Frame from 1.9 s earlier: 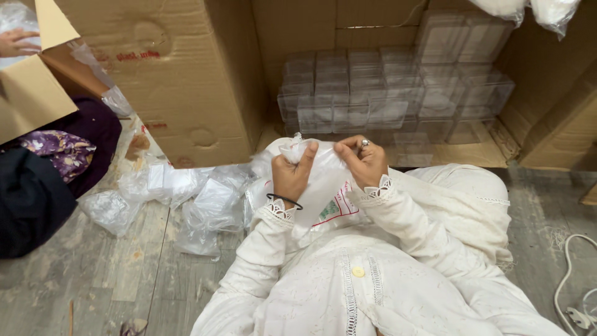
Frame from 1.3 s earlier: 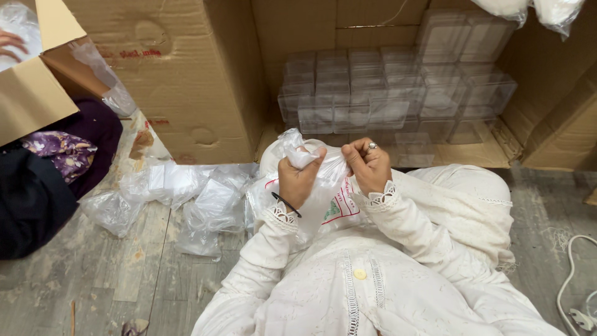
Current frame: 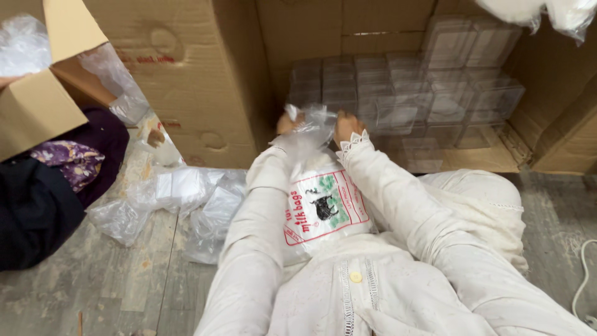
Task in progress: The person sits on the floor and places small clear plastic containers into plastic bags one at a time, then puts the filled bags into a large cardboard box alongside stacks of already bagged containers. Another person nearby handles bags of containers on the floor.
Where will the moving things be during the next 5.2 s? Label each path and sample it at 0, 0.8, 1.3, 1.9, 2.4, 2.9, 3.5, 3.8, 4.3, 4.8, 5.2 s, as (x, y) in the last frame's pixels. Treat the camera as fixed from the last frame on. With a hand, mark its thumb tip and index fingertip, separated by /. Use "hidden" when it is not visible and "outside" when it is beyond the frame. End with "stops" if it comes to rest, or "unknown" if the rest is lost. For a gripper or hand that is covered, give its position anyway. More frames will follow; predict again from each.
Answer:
bunch of clear plastic bags: (303, 140) (273, 224) (285, 264) (214, 254) (251, 160) (261, 150) (317, 182) (325, 183) (323, 188) (319, 196) (314, 203)
clear plastic container: (315, 126) (282, 187) (333, 242) (232, 213) (211, 230) hidden hidden hidden hidden hidden hidden
clear plastic container: (420, 156) (420, 156) (420, 156) (423, 158) (335, 143) (330, 125) stops
left hand: (315, 117)/(313, 117) (260, 192)/(271, 195) (312, 244)/(311, 254) (224, 218)/(203, 232) (330, 156)/(319, 131) (318, 126)/(306, 114) (317, 149)/(315, 148) (325, 146)/(323, 153) (328, 152)/(324, 151) (326, 160)/(322, 175) (301, 178)/(304, 189)
right hand: (341, 120)/(339, 115) (308, 179)/(307, 177) (300, 206)/(301, 203) (405, 170)/(416, 163) (356, 150)/(362, 141) (357, 168)/(362, 155) (341, 145)/(340, 146) (338, 146)/(340, 140) (343, 147)/(340, 151) (337, 166)/(336, 161) (364, 163)/(360, 163)

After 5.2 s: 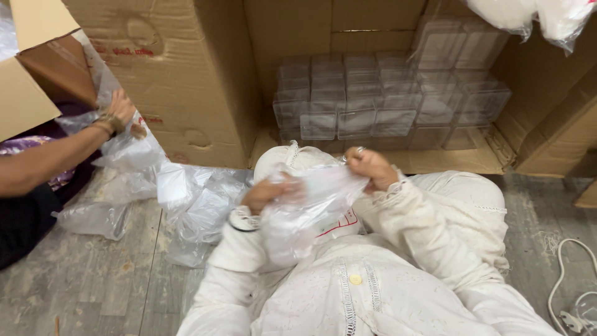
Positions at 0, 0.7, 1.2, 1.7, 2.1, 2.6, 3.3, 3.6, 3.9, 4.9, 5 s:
bunch of clear plastic bags: (303, 205) (276, 164) (260, 251) (223, 246) (280, 191) (301, 182) (308, 195) (311, 169) (332, 160) (324, 172) (323, 170)
clear plastic container: (318, 126) (304, 140) (291, 202) (206, 188) (210, 188) (210, 188) (210, 188) hidden hidden hidden hidden
clear plastic container: (356, 123) (356, 123) (356, 123) (356, 123) (356, 123) (356, 123) (356, 123) (356, 123) (349, 117) (333, 129) (332, 130)
left hand: (290, 180)/(293, 191) (277, 165)/(278, 156) (263, 226)/(275, 204) (203, 197)/(196, 188) (256, 153)/(263, 145) (298, 160)/(293, 154) (302, 162)/(307, 169) (321, 128)/(322, 129) (333, 101)/(334, 103) (317, 111)/(323, 113) (318, 113)/(322, 117)
right hand: (353, 164)/(349, 164) (333, 132)/(334, 142) (299, 168)/(295, 176) (312, 175)/(320, 178) (297, 168)/(299, 155) (324, 147)/(322, 153) (332, 156)/(331, 164) (363, 130)/(364, 129) (366, 108)/(367, 100) (354, 110)/(356, 110) (356, 108)/(354, 117)

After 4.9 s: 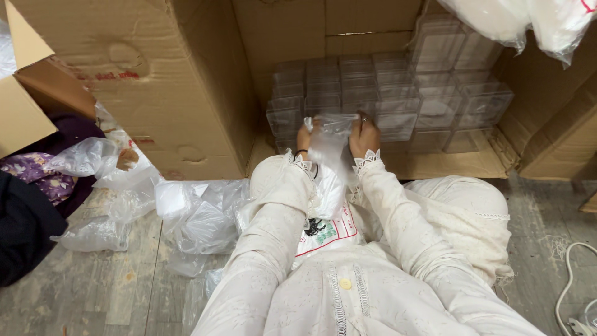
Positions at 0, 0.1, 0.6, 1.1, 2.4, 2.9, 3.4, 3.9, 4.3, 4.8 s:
bunch of clear plastic bags: (326, 177) (326, 176) (274, 230) (241, 267) (313, 193) (316, 198) (319, 201) (316, 174) (318, 176) (273, 240)
clear plastic container: (334, 135) (333, 136) (285, 198) (273, 240) (205, 205) (205, 205) (205, 205) hidden hidden hidden
clear plastic container: hidden hidden hidden hidden (345, 131) (345, 131) (345, 131) (345, 131) (339, 134) (310, 207)
left hand: (317, 114)/(323, 115) (319, 116)/(323, 120) (259, 191)/(261, 198) (244, 214)/(249, 222) (315, 152)/(312, 141) (316, 151)/(315, 160) (321, 156)/(318, 176) (321, 134)/(322, 131) (319, 131)/(323, 130) (281, 205)/(292, 202)
right hand: (355, 112)/(358, 112) (358, 110)/(356, 119) (306, 172)/(305, 182) (323, 169)/(310, 155) (329, 146)/(326, 142) (337, 151)/(335, 157) (350, 155)/(348, 165) (374, 133)/(369, 130) (365, 133)/(359, 126) (326, 150)/(328, 145)

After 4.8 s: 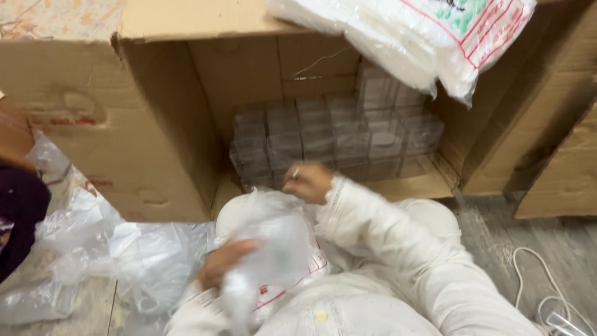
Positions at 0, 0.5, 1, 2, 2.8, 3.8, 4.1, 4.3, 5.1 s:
bunch of clear plastic bags: (243, 285) (213, 274) (181, 262) (222, 205) (213, 205) (276, 233) (281, 242) (285, 248) (266, 189)
clear plastic container: (278, 245) (163, 238) (138, 245) (138, 245) hidden hidden hidden hidden hidden
left hand: (249, 245)/(261, 241) (149, 236)/(150, 256) (185, 221)/(180, 224) (291, 177)/(276, 172) (287, 184)/(269, 179) (276, 194)/(273, 181) (279, 206)/(280, 206) (282, 210)/(290, 219) (262, 177)/(257, 171)
right hand: (290, 185)/(292, 180) (370, 62)/(379, 51) (360, 53)/(372, 32) (327, 165)/(315, 133) (395, 126)/(415, 100) (292, 187)/(290, 189) (297, 197)/(296, 203) (310, 198)/(311, 212) (304, 150)/(304, 153)

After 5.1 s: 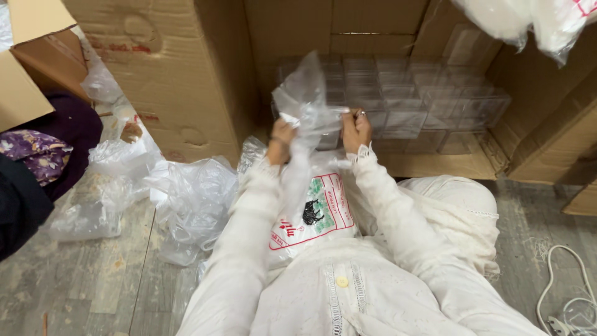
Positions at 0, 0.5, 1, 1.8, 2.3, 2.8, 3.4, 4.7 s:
bunch of clear plastic bags: (298, 149) (264, 235) (213, 239) (250, 299) (225, 236) (219, 236) hidden hidden
clear plastic container: (325, 124) (292, 194) (202, 174) (189, 182) hidden hidden hidden hidden
pile of bagged containers: (191, 205) (191, 205) (191, 205) (194, 203) (128, 190) (121, 190) stops
left hand: (295, 137)/(291, 131) (271, 204)/(273, 198) (199, 190)/(198, 185) (245, 251)/(253, 268) (199, 201)/(217, 207) (262, 221)/(254, 211) (267, 200)/(262, 190) (268, 181)/(263, 173)
right hand: (343, 112)/(342, 116) (305, 184)/(303, 171) (262, 181)/(265, 174) (211, 183)/(247, 166) (188, 182)/(202, 163) (243, 174)/(242, 165) (248, 155)/(246, 152) (310, 186)/(308, 182)

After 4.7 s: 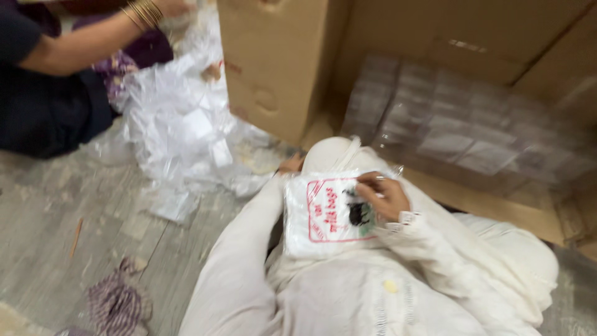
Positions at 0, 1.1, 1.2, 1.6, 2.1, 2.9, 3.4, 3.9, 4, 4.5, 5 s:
bunch of clear plastic bags: hidden hidden hidden hidden (269, 197) (394, 220) (377, 218) (392, 167) (393, 169) (298, 213) (297, 228)
clear plastic container: (445, 142) (445, 142) (445, 142) (445, 142) (445, 142) (445, 142) (445, 142) (432, 135) (430, 140) (336, 185) (360, 152)
left hand: (311, 168)/(307, 159) (302, 163)/(295, 152) (301, 162)/(294, 152) (295, 170)/(290, 156) (263, 162)/(262, 166) (413, 172)/(403, 176) (384, 175)/(386, 193) (409, 127)/(408, 131) (410, 128)/(407, 132) (310, 161)/(310, 169) (297, 185)/(308, 184)
right hand: (361, 189)/(359, 184) (403, 200)/(403, 214) (405, 201)/(404, 214) (402, 200)/(401, 209) (388, 188)/(388, 191) (433, 186)/(433, 175) (426, 193)/(420, 199) (456, 135)/(460, 126) (462, 133)/(461, 129) (362, 171)/(355, 177) (346, 176)/(347, 181)

